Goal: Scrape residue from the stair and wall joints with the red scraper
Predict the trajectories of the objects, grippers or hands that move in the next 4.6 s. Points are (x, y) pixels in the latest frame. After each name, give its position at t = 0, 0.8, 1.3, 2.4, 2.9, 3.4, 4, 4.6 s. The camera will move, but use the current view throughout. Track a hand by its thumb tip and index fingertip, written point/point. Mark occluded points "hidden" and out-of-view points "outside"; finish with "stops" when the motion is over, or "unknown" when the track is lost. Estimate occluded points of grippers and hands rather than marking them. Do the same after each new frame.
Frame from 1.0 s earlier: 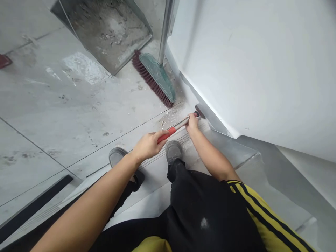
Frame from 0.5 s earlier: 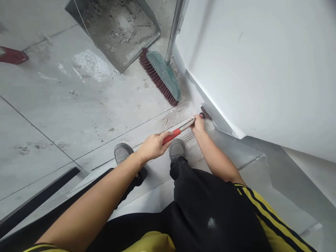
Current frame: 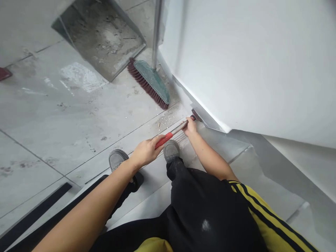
red-handled metal scraper: (178, 129) (185, 150) (186, 145) (183, 133) (181, 129) (185, 128) (188, 128) (188, 127)
left hand: (163, 145)/(164, 136) (164, 173)/(160, 168) (165, 164)/(162, 159) (162, 143)/(160, 136) (162, 134)/(161, 129) (163, 129)/(162, 124) (164, 126)/(165, 122) (167, 127)/(165, 123)
right hand: (185, 115)/(188, 118) (200, 134)/(195, 138) (198, 135)/(195, 136) (200, 124)/(196, 129) (200, 123)/(196, 127) (201, 120)/(195, 124) (205, 121)/(199, 126) (209, 123)/(201, 128)

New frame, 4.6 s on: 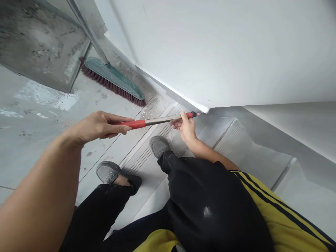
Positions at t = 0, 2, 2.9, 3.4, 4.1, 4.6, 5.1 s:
red-handled metal scraper: (161, 120) (153, 117) (158, 130) (175, 141) (176, 136) stops
left hand: (130, 128)/(132, 123) (128, 129)/(129, 123) (138, 146)/(137, 137) (172, 172)/(167, 157) (166, 167)/(162, 151) (167, 164)/(165, 147) (166, 165)/(165, 148)
right hand: (183, 109)/(178, 116) (172, 106)/(170, 113) (174, 117)/(174, 121) unknown

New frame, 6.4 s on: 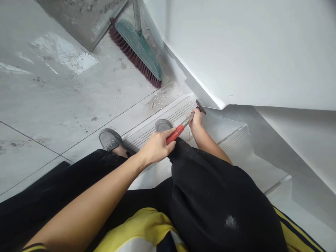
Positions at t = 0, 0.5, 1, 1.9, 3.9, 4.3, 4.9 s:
red-handled metal scraper: (187, 120) (186, 121) (186, 121) (188, 119) (209, 126) (199, 124) (194, 125)
left hand: (175, 143)/(177, 130) (173, 143)/(175, 129) (173, 143)/(175, 128) (175, 142)/(177, 128) (184, 169)/(187, 143) (100, 205)/(109, 163) (104, 204)/(112, 166)

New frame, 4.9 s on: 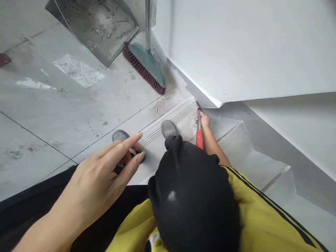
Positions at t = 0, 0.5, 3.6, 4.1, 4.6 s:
red-handled metal scraper: (196, 124) (192, 125) (187, 126) (191, 119) (187, 131)
left hand: (140, 159)/(144, 134) (143, 168)/(147, 143) (156, 169)/(156, 139) (154, 168)/(157, 140) (156, 166)/(158, 140)

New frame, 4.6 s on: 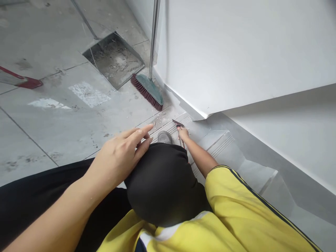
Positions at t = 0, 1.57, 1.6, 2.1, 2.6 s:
red-handled metal scraper: (181, 139) (183, 138) (184, 137) (181, 149) (180, 150)
right hand: (178, 126)/(177, 125) (177, 126)/(177, 126) (178, 125)/(177, 127) (174, 132)/(174, 132) (174, 133)/(173, 133)

